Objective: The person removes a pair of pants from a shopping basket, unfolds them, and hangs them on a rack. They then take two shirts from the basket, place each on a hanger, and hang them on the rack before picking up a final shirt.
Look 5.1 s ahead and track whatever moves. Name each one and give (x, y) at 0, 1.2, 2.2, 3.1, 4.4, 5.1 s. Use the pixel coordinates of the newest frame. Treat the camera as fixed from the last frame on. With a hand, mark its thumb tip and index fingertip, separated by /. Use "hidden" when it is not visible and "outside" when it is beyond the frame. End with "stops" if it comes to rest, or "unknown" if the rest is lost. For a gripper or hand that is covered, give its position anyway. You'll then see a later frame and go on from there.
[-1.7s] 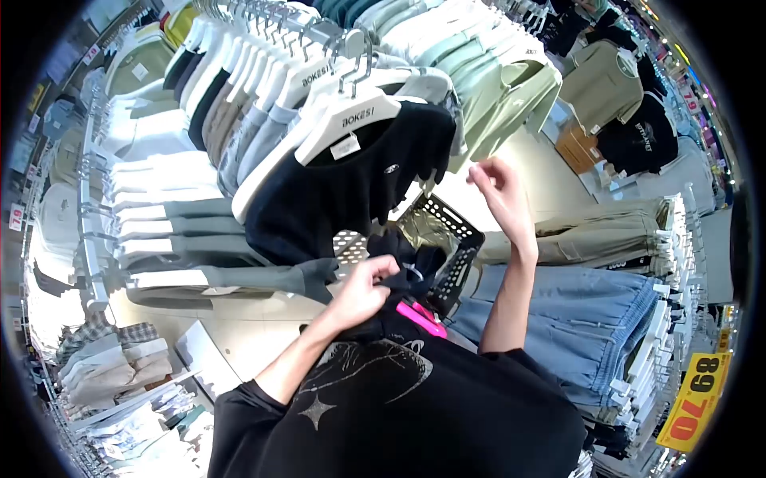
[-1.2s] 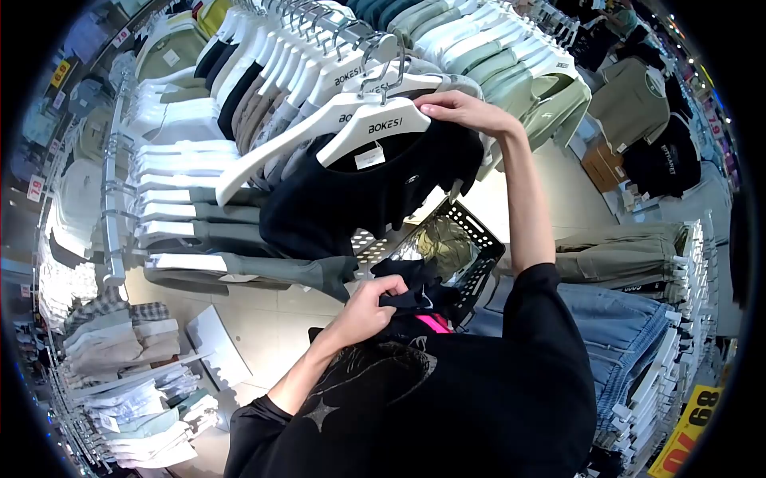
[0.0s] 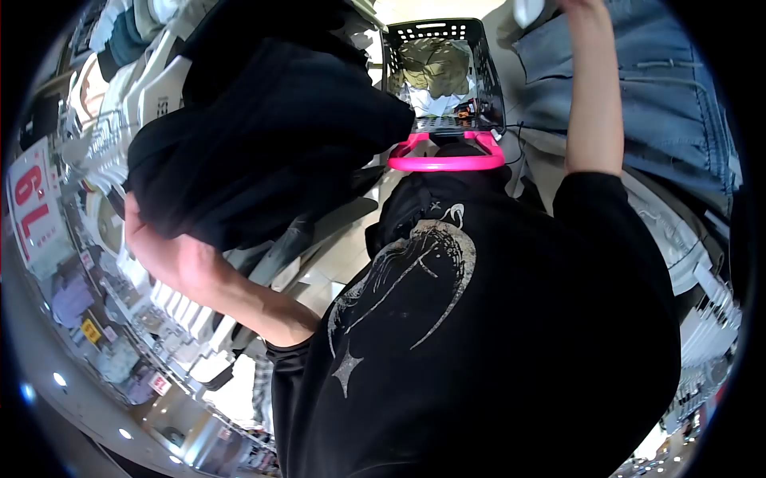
black T-shirt with small logo: (269, 143) (302, 61) (541, 101) (412, 102) (357, 64) (414, 60)
white plastic hanger: (529, 12) (619, 52) hidden hidden outside outside
left hand: (131, 189)/(134, 155) (83, 170)/(85, 183) (684, 198)/(686, 222) (337, 131)/(341, 132) outside (278, 28)/(294, 10)

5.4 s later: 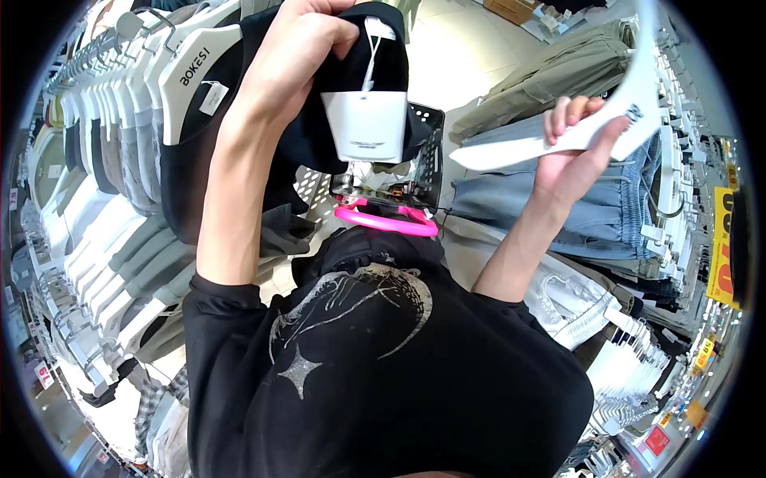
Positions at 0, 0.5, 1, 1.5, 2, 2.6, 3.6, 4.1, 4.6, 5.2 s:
black T-shirt with small logo: (359, 84) (306, 120) (310, 103) (309, 122) (330, 126) (296, 132) (291, 120) (303, 124) (328, 141) (325, 175)
white plastic hanger: (628, 117) (478, 50) (486, 25) (421, 43) (454, 61) (413, 36) (393, 15) (408, 71) (455, 79) (378, 115)
left hand: (344, 46)/(383, 21) (242, 49)/(277, 0) (275, 107)/(285, 10) (191, 99)/(205, 72) (206, 72)/(244, 76) (202, 61)/(222, 58) (215, 41)/(235, 35) (161, 104)/(170, 75) (165, 135)/(164, 101) (272, 121)/(273, 73)
right hand: (627, 124)/(591, 100) (469, 63)/(415, 40) (466, 53)/(388, 11) (400, 64)/(396, 49) (419, 80)/(408, 66) (386, 57)/(370, 37) (365, 46)/(333, 27) (397, 102)/(391, 79) (440, 112)/(438, 89) (410, 145)/(392, 92)

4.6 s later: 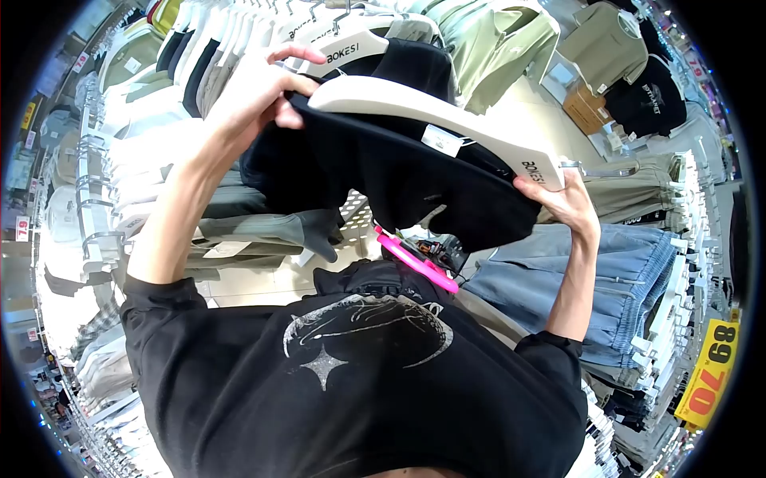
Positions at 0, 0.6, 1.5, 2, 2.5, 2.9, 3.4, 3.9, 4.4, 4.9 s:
black T-shirt with small logo: (413, 173) (399, 199) (365, 155) (361, 163) (342, 149) (350, 143) stops
white plastic hanger: (533, 167) (470, 170) (352, 56) (344, 59) (326, 54) (334, 55) stops
black shopping basket with pink handle: (429, 251) (429, 251) (429, 251) (429, 251) (429, 251) (429, 251) (458, 211) (413, 206) (392, 219) (379, 235)
left hand: (313, 91)/(322, 65) (411, 134)/(421, 99) (307, 151)/(290, 148) (310, 164)/(281, 159) (292, 141)/(270, 142) (301, 145)/(280, 125) (430, 250)/(422, 250) (412, 253)/(403, 254) (384, 274)/(377, 272) (365, 266)/(365, 263)
right hand: (515, 188)/(518, 169) (488, 203)/(487, 158) (362, 62)/(364, 57) (347, 68)/(342, 44) (331, 60)/(333, 23) (418, 166)/(421, 160) (451, 256)/(449, 259) (444, 260)/(439, 261) (429, 281)/(426, 282) (408, 295)/(395, 305)

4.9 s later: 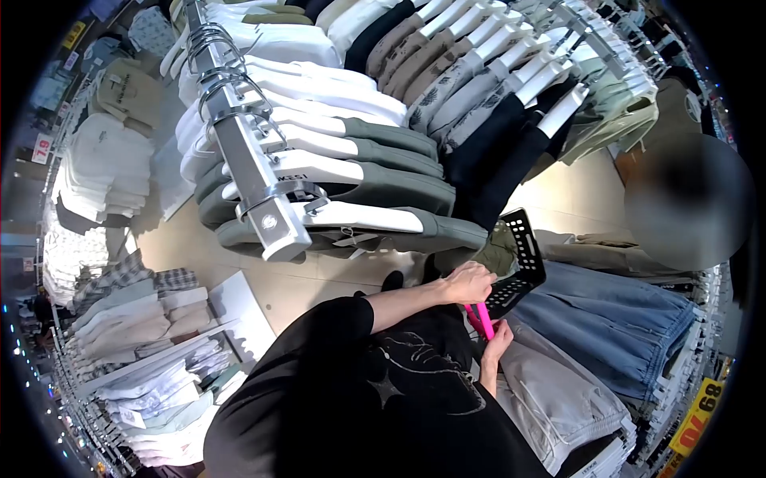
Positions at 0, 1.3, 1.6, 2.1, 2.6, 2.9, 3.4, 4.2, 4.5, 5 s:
black shopping basket with pink handle: (505, 261) (570, 229) (581, 221) (595, 198) (606, 185) (614, 180) (638, 212) (637, 187) (631, 170) (622, 167)
left hand: (487, 286)/(485, 284) (543, 257)/(543, 257) (562, 237)/(561, 237) (591, 210)/(590, 210) (610, 200)/(605, 200) (618, 201)/(612, 202) (628, 211)/(623, 213) (635, 202)/(631, 202) (642, 196)/(637, 197) (648, 199)/(642, 201)
right hand: (506, 319)/(490, 325) (556, 278)/(550, 287) (579, 264)/(572, 275) (600, 242)/(593, 248) (618, 227)/(612, 233) (626, 220)/(622, 225) (643, 232)/(638, 233) (646, 215)/(642, 217) (648, 207)/(645, 207) (648, 203)/(645, 204)

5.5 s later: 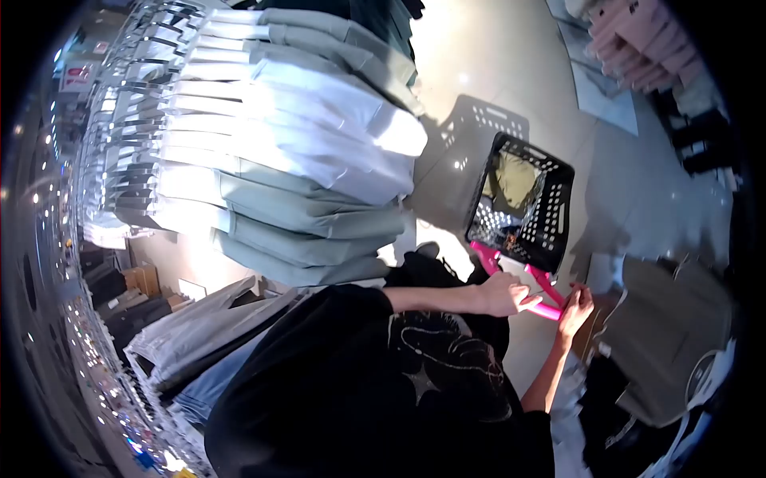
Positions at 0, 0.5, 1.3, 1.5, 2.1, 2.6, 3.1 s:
black shopping basket with pink handle: (521, 203) (507, 158) (471, 48) (465, 33) (440, 6) outside outside
left hand: (538, 296)/(519, 293) (521, 218)/(516, 220) (490, 61)/(490, 64) (485, 40)/(484, 42) (463, 2)/(464, 5) outside outside
right hand: (580, 281)/(574, 281) (569, 202)/(565, 205) (536, 63)/(535, 69) (528, 45)/(527, 49) (494, 1)/(494, 4) outside outside

